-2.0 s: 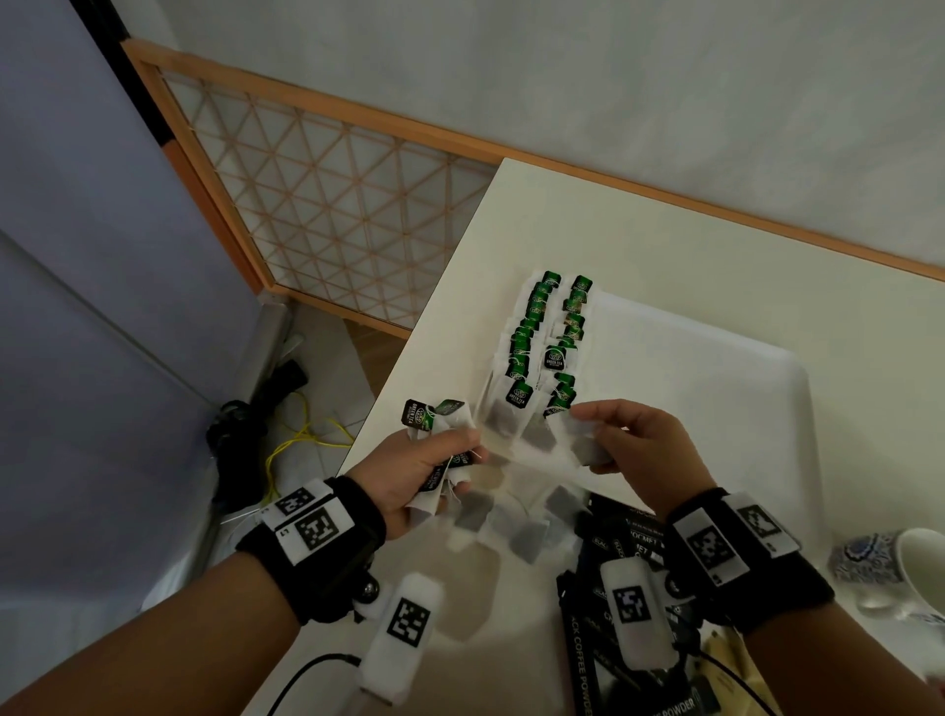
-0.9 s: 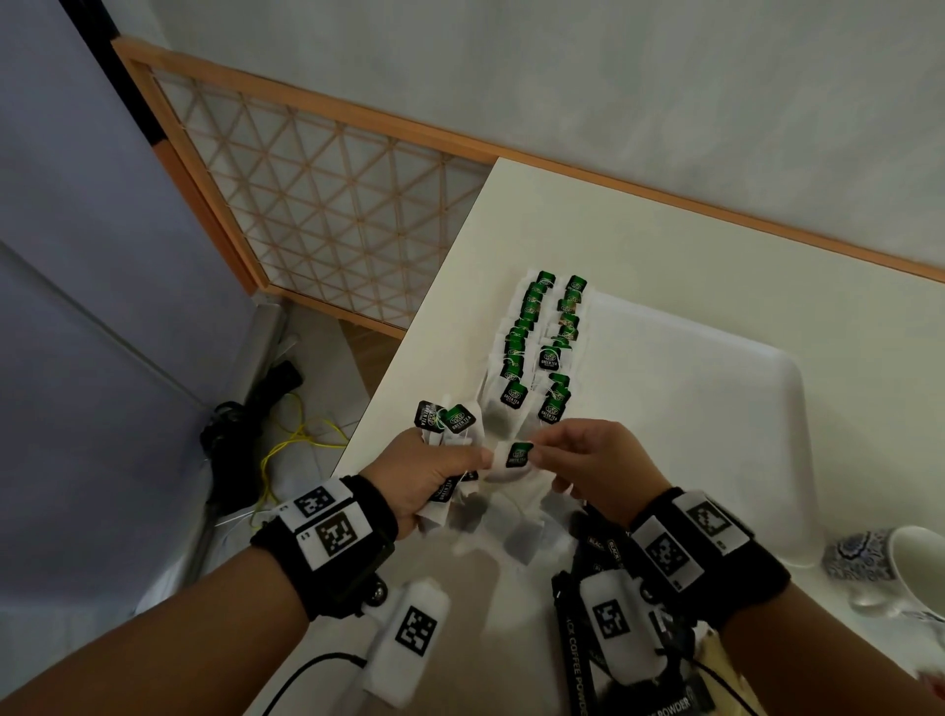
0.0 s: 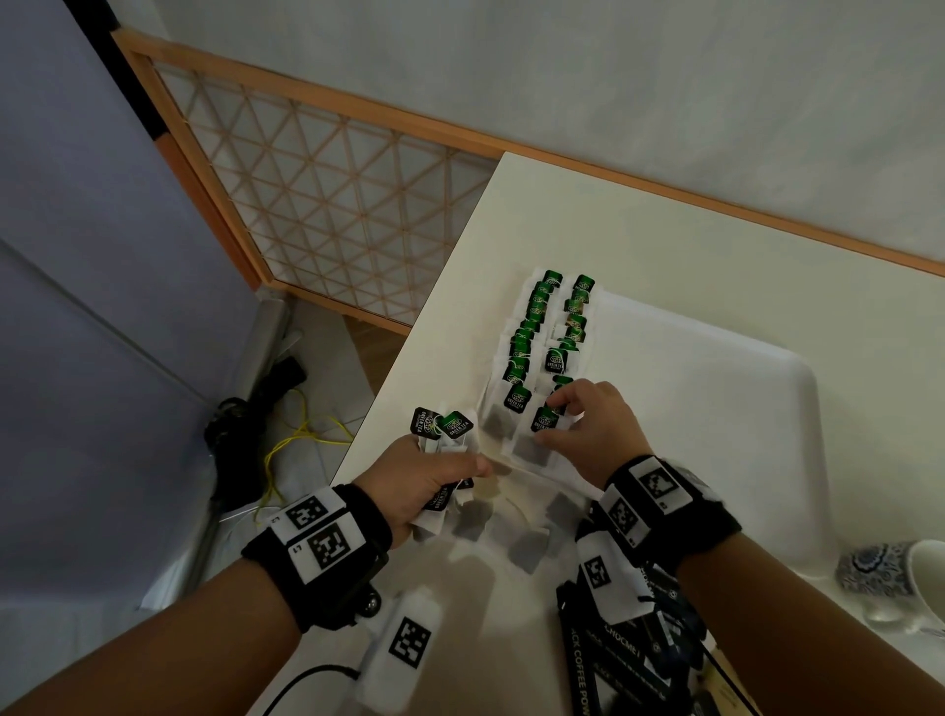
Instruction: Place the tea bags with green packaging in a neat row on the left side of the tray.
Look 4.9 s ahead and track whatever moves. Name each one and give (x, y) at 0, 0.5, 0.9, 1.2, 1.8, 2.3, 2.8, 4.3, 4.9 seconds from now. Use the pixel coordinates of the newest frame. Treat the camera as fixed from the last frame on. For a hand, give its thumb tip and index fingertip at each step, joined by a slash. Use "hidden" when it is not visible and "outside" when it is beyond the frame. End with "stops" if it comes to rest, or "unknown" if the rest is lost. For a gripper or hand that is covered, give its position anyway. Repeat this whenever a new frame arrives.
bunch of green-tagged tea bags: (443, 452) (447, 446) (442, 448) (430, 434) (433, 399) (479, 343) (491, 342) (476, 338) (414, 503)
green-tagged tea bag: (530, 548) (530, 548) (530, 548) (530, 548) (530, 548) (530, 548) (530, 548) (530, 548) (505, 528)
left hand: (487, 465)/(484, 461) (490, 455)/(489, 458) (484, 455)/(485, 460) (470, 434)/(463, 434) (469, 398)/(464, 397) (510, 348)/(505, 344) (520, 352)/(520, 346) (503, 347)/(505, 347) (459, 516)/(451, 512)
right hand: (536, 431)/(550, 403) (522, 448)/(529, 429) (531, 440)/(537, 435) (505, 437)/(488, 431) (575, 395)/(574, 364) (581, 399)/(605, 345) (589, 406)/(610, 358) (585, 382)/(586, 339) (493, 554)/(492, 485)

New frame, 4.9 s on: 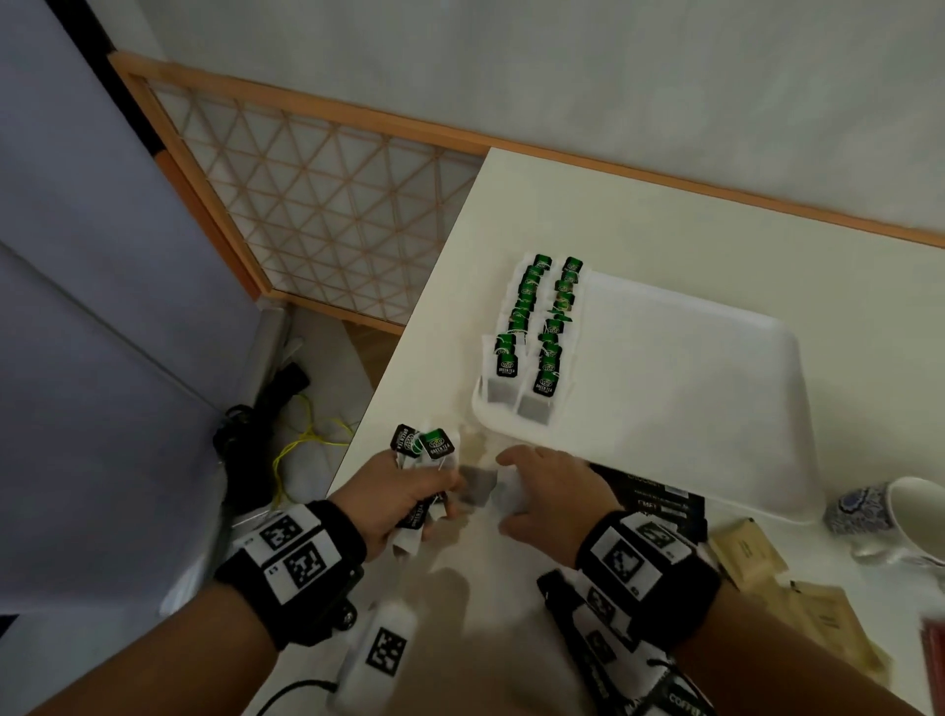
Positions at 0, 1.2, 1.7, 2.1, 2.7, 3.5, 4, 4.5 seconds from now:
bunch of green-tagged tea bags: (422, 469) (432, 436) (411, 432) (420, 431) (433, 445) (445, 431) (445, 435) (413, 446)
green-tagged tea bag: (509, 492) (500, 415) (493, 387) stops
green-tagged tea bag: (563, 483) (563, 483) (559, 487) (556, 492) (551, 498) (508, 438) (505, 426) (534, 394)
left hand: (465, 479)/(457, 477) (473, 441)/(468, 436) (448, 432)/(442, 434) (459, 433)/(453, 435) (468, 450)/(463, 451) (489, 414)/(496, 429) (492, 440)/(490, 433) (454, 448)/(451, 446)
right hand: (499, 516)/(495, 453) (512, 400)/(499, 379) (502, 371)/(476, 361) (508, 373)/(487, 361) (543, 485)/(512, 466) (522, 434)/(512, 426) (507, 429)/(500, 400) (543, 393)/(510, 400)

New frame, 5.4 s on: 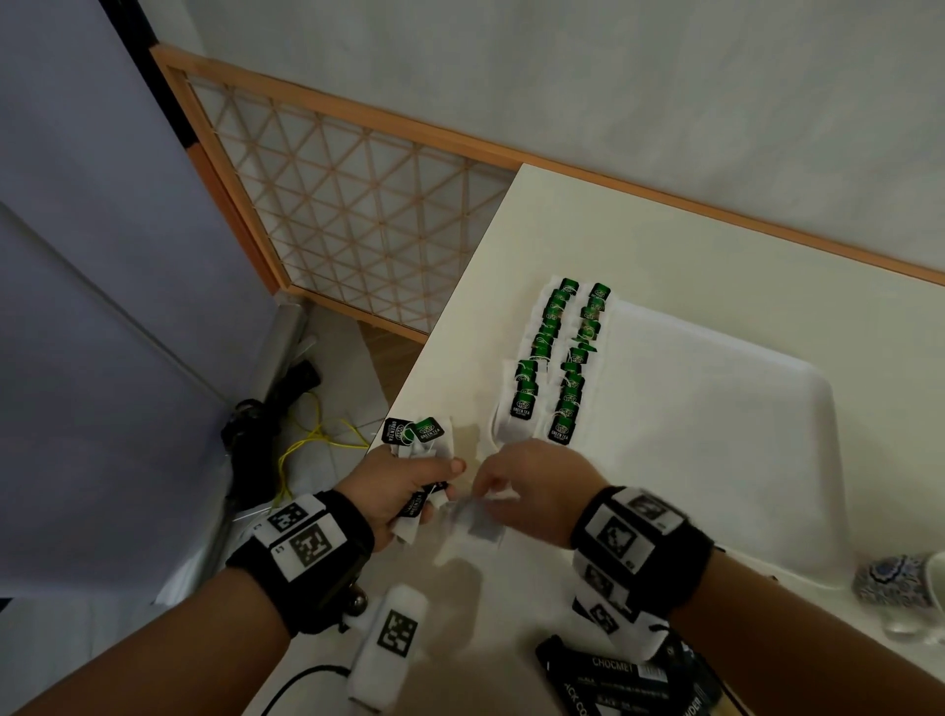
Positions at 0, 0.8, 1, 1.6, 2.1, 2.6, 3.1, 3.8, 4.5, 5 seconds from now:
bunch of green-tagged tea bags: (419, 461) (439, 464) (438, 452) (425, 455) (437, 447) (452, 445) (464, 473) (503, 501) (461, 486) (480, 435)
green-tagged tea bag: (481, 521) (513, 476) (506, 460) (520, 427) (516, 430) hidden hidden (523, 411) stops
green-tagged tea bag: hidden hidden hidden hidden hidden hidden (485, 446) (599, 473) (573, 451) (568, 449)
green-tagged tea bag: hidden hidden hidden hidden hidden hidden hidden (529, 517) (543, 577) (543, 577)
left hand: (461, 465)/(456, 462) (490, 466)/(494, 461) (487, 457)/(485, 444) (469, 451)/(459, 452) (474, 424)/(469, 435) (477, 400)/(489, 430) (507, 438)/(507, 470) (554, 478)/(557, 508) (513, 464)/(508, 476) (527, 429)/(526, 441)
right hand: (478, 500)/(470, 487) (515, 478)/(502, 467) (519, 422)/(502, 421) (527, 409)/(497, 398) (525, 410)/(495, 393) (462, 491)/(456, 445) (504, 433)/(507, 414) (601, 441)/(610, 457) (582, 441)/(578, 418) (552, 453)/(564, 419)

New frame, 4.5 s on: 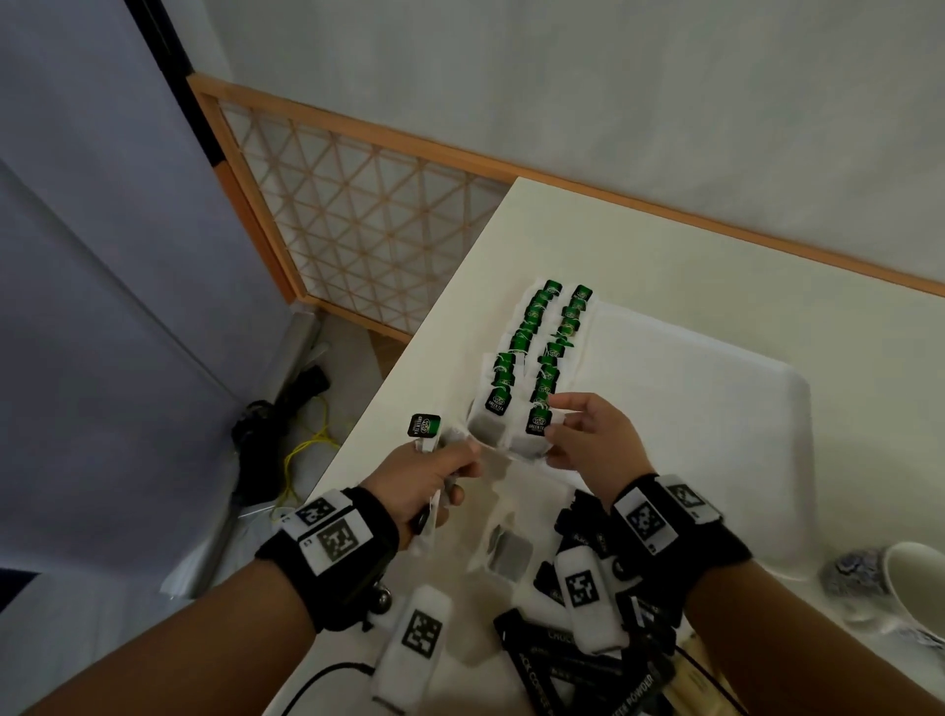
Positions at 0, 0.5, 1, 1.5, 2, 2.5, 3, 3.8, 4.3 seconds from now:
bunch of green-tagged tea bags: (430, 461) (454, 416) (467, 393) (440, 424) (444, 450) (450, 423) (438, 411) (466, 438) (474, 439)
green-tagged tea bag: (508, 555) (508, 555) (508, 555) (508, 555) (493, 479) (527, 443) (498, 419) (495, 396) (495, 401)
left hand: (480, 442)/(475, 453) (497, 412)/(497, 425) (506, 394)/(506, 405) (483, 419)/(483, 427) (480, 462)/(478, 479) (510, 444)/(501, 445) (488, 429)/(481, 423) (480, 417)/(498, 431) (510, 449)/(509, 449)
right hand: (552, 427)/(547, 404) (524, 439)/(538, 408) (529, 421)/(544, 388) (530, 432)/(521, 407) (495, 480)/(478, 481) (534, 434)/(500, 429) (501, 416)/(488, 406) (495, 380)/(490, 382) (500, 407)/(499, 412)

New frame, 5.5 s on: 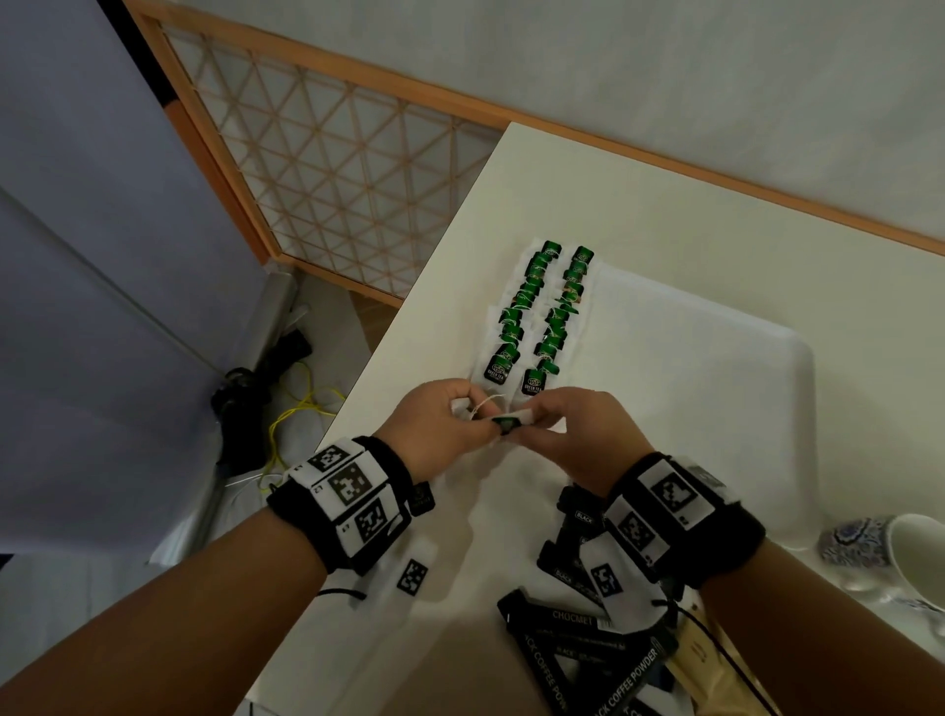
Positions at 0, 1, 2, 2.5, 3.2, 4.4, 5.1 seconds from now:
bunch of green-tagged tea bags: (465, 409) (458, 404) (394, 413) (407, 418) (435, 402) (428, 383) (421, 403)
green-tagged tea bag: (508, 424) hidden (455, 464) (455, 465) (505, 392) (495, 392) (495, 383)
left hand: (501, 423)/(499, 422) (468, 346)/(480, 365) (414, 361)/(412, 370) (433, 368)/(430, 375) (486, 397)/(480, 384) (462, 378)/(461, 377) (429, 370)/(451, 366)
right hand: (506, 428)/(512, 424) (443, 461)/(457, 405) (463, 435)/(451, 439) (463, 458)/(449, 444) (518, 357)/(489, 367) (499, 392)/(498, 393) (495, 372)/(494, 347)

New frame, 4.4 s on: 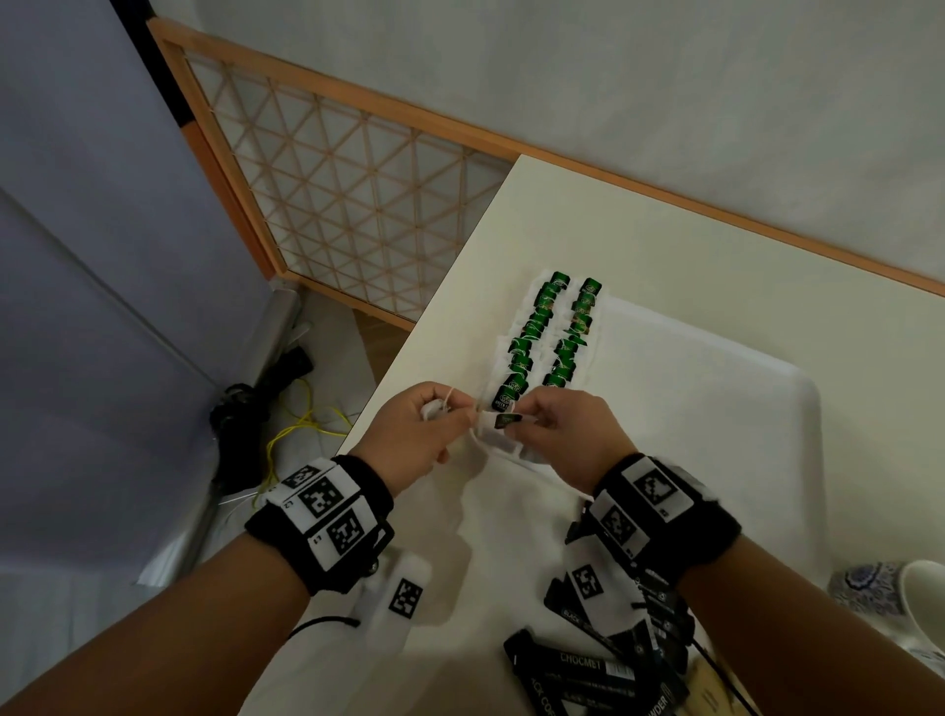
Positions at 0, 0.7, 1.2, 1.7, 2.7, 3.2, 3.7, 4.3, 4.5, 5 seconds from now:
bunch of green-tagged tea bags: (439, 413) (430, 433) (460, 442) (452, 451) (475, 435) hidden hidden hidden hidden hidden
green-tagged tea bag: (505, 424) (504, 413) hidden hidden (506, 394) (506, 394) hidden hidden hidden hidden
green-tagged tea bag: hidden hidden (481, 445) (490, 450) (537, 433) (542, 441) stops
green-tagged tea bag: hidden hidden hidden (452, 451) (474, 436) (468, 434) (510, 441) (505, 426) stops
left hand: (472, 409)/(471, 408) (439, 399)/(461, 396) (467, 403)/(497, 400) (463, 401)/(492, 400) (495, 422)/(517, 413) (485, 425)/(511, 408) (517, 455)/(522, 408) (496, 396)/(526, 387) (495, 403)/(515, 388) (491, 363)/(494, 340)
right hand: (509, 424)/(508, 425) (504, 403)/(504, 378) (469, 469)/(465, 425) (483, 459)/(479, 433) (544, 433)/(544, 415) (542, 432)/(548, 403) (524, 421)/(513, 391) (570, 436)/(564, 429) (580, 432)/(572, 422) (566, 393)/(577, 366)

